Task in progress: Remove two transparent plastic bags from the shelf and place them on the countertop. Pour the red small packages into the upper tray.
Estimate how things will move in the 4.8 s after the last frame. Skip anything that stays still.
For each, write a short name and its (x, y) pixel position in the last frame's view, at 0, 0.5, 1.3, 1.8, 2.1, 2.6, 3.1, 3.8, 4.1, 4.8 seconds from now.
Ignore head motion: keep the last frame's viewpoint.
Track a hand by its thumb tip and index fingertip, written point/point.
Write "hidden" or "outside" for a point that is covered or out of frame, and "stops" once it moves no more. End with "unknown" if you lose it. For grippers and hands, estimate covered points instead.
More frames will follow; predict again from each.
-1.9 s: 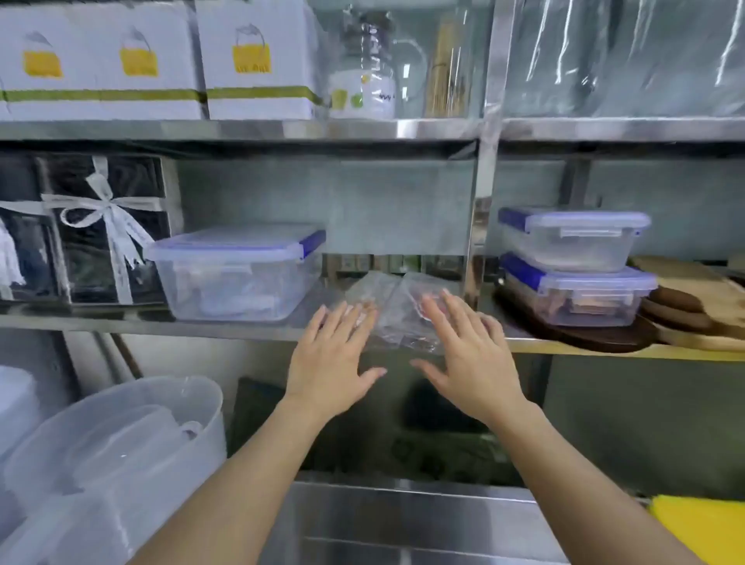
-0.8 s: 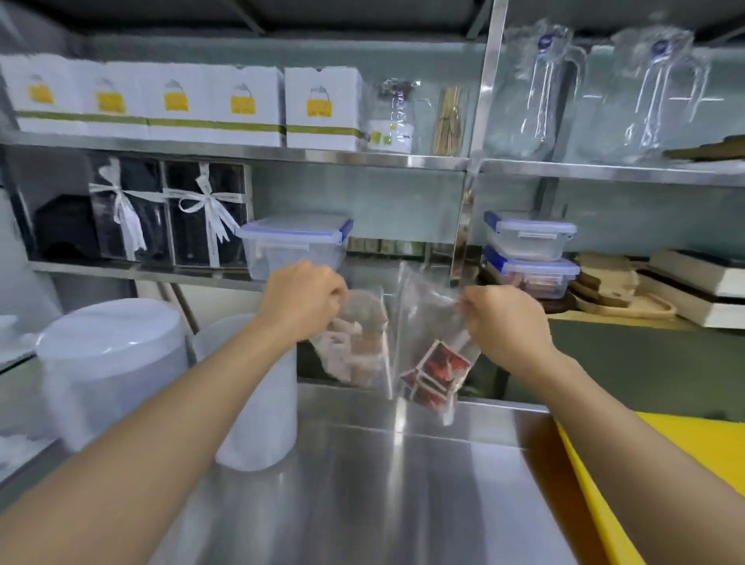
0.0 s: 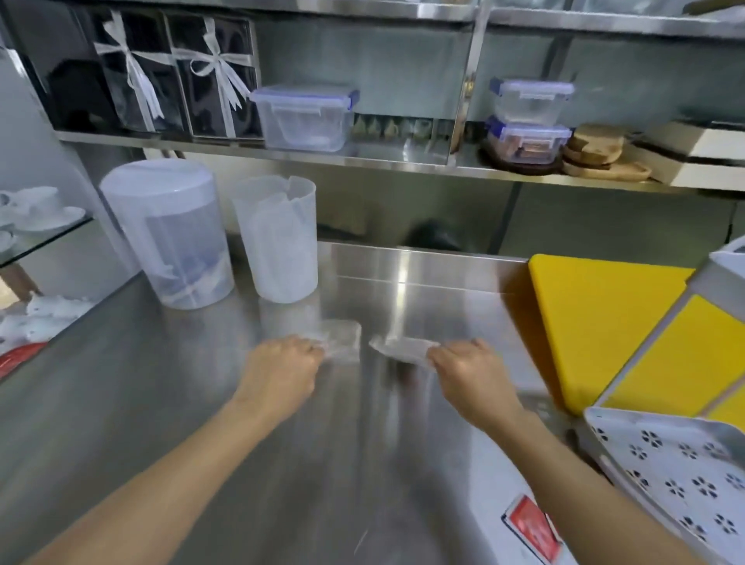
clear plastic bag (for red packets): (410, 352) (410, 463) (408, 446) (454, 498) (435, 515) (435, 515) (439, 505) (462, 515) (485, 471) (492, 380)
clear plastic bag (for brown packets): (332, 341) (304, 475) (311, 510) stops
bunch of red and black packets: (421, 383) (409, 437) (411, 431) (465, 458) (458, 460) (458, 460) (501, 471) (510, 489) (523, 477) (551, 451)
bunch of brown and white packets: (335, 378) (315, 422) (321, 427) stops
left hand: (291, 386)/(299, 381) (320, 533)/(323, 517) (372, 504)/(362, 504) (339, 499)/(318, 517) (425, 487)/(412, 448) (383, 502)/(369, 461) (353, 517)/(339, 456) (390, 499)/(404, 498) (377, 382)/(389, 387) (399, 250)/(404, 261)
right hand: (453, 373)/(444, 375) (438, 531)/(425, 513) (408, 475)/(402, 473) (466, 517)/(453, 509) (546, 478)/(536, 467) (422, 488)/(437, 443) (478, 507)/(473, 502) (496, 482)/(482, 456) (500, 403)/(503, 403) (542, 299)/(542, 304)

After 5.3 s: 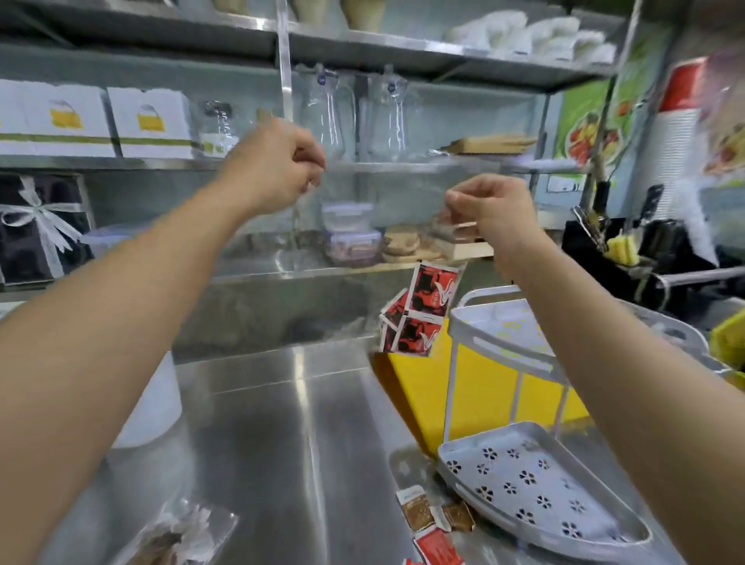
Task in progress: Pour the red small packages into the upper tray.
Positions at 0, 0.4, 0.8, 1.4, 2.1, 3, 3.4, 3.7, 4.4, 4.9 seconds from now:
clear plastic bag (for red packets): (355, 262) (534, 240) (584, 260) (653, 245) (625, 281) (580, 350) (600, 348) (580, 333) (578, 290) (573, 285)
bunch of red and black packets: (417, 311) (599, 293) (634, 314) (681, 287) (705, 277) (634, 287) (630, 319) (626, 301) (644, 237) (627, 258)
left hand: (317, 173)/(326, 173) (478, 160)/(489, 160) (653, 200)/(641, 141) (656, 123)/(659, 132) (565, 163)/(572, 163) (476, 257)/(491, 264) (508, 279)/(489, 275) (483, 262)/(485, 266) (497, 202)/(502, 211) (492, 195)/(497, 204)
right hand: (447, 198)/(449, 200) (616, 174)/(621, 181) (630, 210)/(633, 213) (643, 281)/(628, 285) (707, 283)/(710, 276) (662, 255)/(651, 254) (646, 310)/(641, 307) (653, 283)/(649, 283) (678, 191)/(679, 196) (677, 178)/(682, 181)

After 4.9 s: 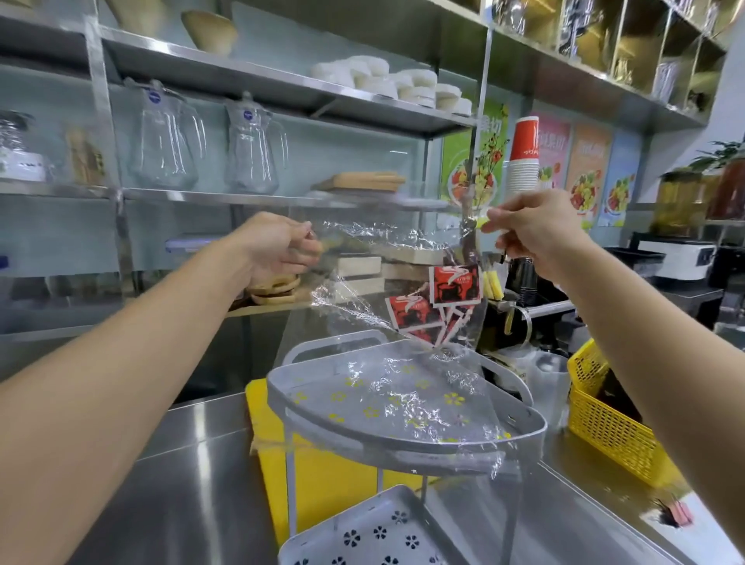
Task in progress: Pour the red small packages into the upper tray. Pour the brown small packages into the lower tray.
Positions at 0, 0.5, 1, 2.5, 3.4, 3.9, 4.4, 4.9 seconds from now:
clear plastic bag (for red packets): (384, 338) (371, 338) (365, 339) (390, 270) outside hidden hidden hidden
bunch of red and black packets: (435, 303) (398, 376) (400, 386) stops
left hand: (311, 230)/(317, 240) (304, 243)/(309, 252) (296, 294)/(298, 297) (297, 200)/(290, 208) outside unknown
right hand: (489, 214)/(492, 218) (465, 270)/(469, 273) (461, 255)/(458, 252) (466, 178)/(472, 186) (40, 394)/(31, 359) outside outside outside

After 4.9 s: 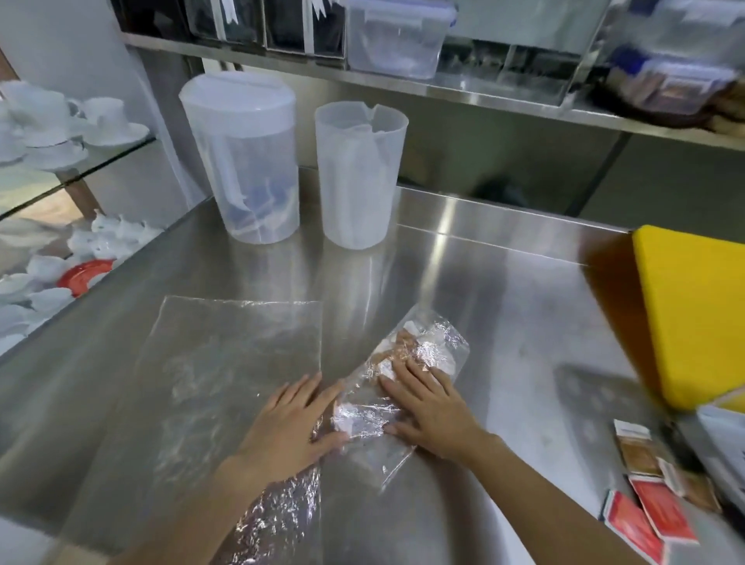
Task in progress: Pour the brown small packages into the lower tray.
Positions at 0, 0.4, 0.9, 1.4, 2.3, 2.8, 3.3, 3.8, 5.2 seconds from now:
clear plastic bag (for brown packets): (398, 394) (439, 406) (467, 404) (493, 418) (457, 417) (469, 429) (463, 423) (547, 382) (689, 414)
bunch of brown and white packets: (413, 353) (453, 362) (472, 361) (519, 379) (540, 377) (582, 418) (582, 418) (576, 412) (708, 537)
left hand: (349, 434)/(343, 375) (379, 407)/(378, 401) (433, 384)/(442, 375) (491, 461)/(455, 430) (427, 468)/(413, 404) (485, 536)/(468, 444) (430, 539)/(467, 472) (549, 342)/(545, 346) outside
right hand: (386, 416)/(389, 381) (418, 421)/(425, 376) (482, 415)/(479, 406) (560, 444)/(550, 467) (572, 429)/(567, 432) (537, 446)/(563, 399) (542, 483)/(514, 469) (633, 434)/(627, 420) outside

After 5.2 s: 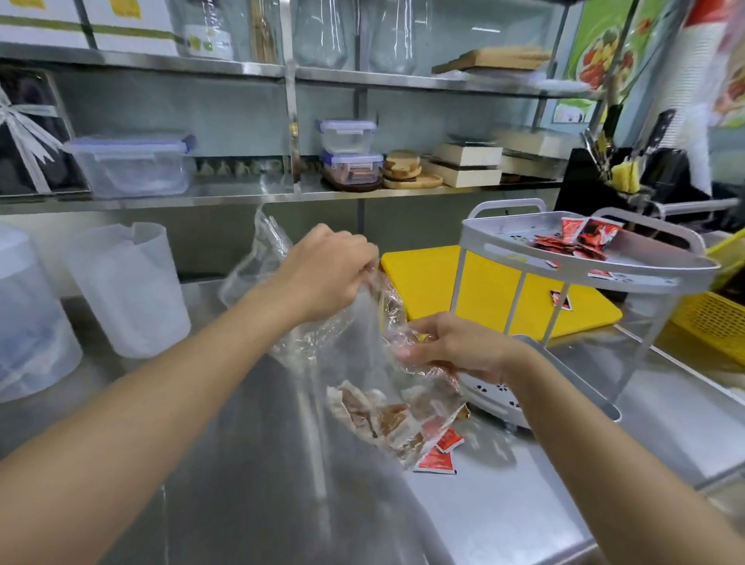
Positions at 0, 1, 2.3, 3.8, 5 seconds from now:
clear plastic bag (for brown packets): (355, 355) (521, 403) (544, 363) (566, 345) (548, 391)
bunch of brown and white packets: (382, 419) (495, 419) (499, 380) (500, 358) (495, 380)
left hand: (368, 261)/(368, 264) (478, 402)/(493, 436) (490, 342)/(491, 322) (494, 307)/(494, 306) (487, 320)/(492, 320)
right hand: (391, 356)/(386, 357) (572, 391)/(586, 396) (579, 350)/(565, 347) (632, 328)/(639, 329) (653, 372)/(640, 370)

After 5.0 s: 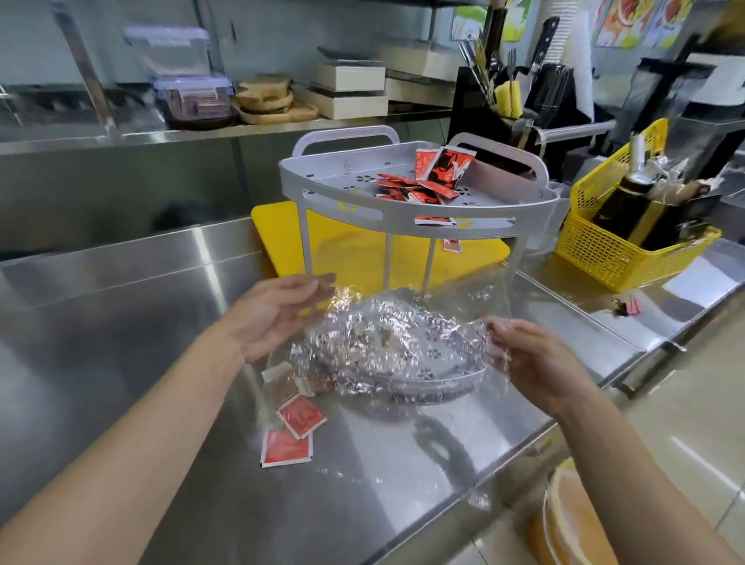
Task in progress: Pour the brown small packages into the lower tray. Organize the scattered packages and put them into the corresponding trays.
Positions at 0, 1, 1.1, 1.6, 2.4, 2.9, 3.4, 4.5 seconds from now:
clear plastic bag (for brown packets): (384, 367) (112, 507) (50, 523) outside outside outside outside hidden
pair of red packets: (293, 432) (293, 432) (293, 432) (293, 432) (293, 432) (293, 432) (293, 432) (342, 315)
left hand: (317, 289)/(332, 286) outside outside outside outside (214, 446)/(203, 413) (249, 445)/(246, 413) (337, 420)/(321, 429)
right hand: (492, 330)/(484, 327) (222, 406)/(209, 364) (171, 420)/(161, 371) outside outside (251, 434)/(270, 393) (309, 425)/(316, 402) (325, 325)/(337, 333)

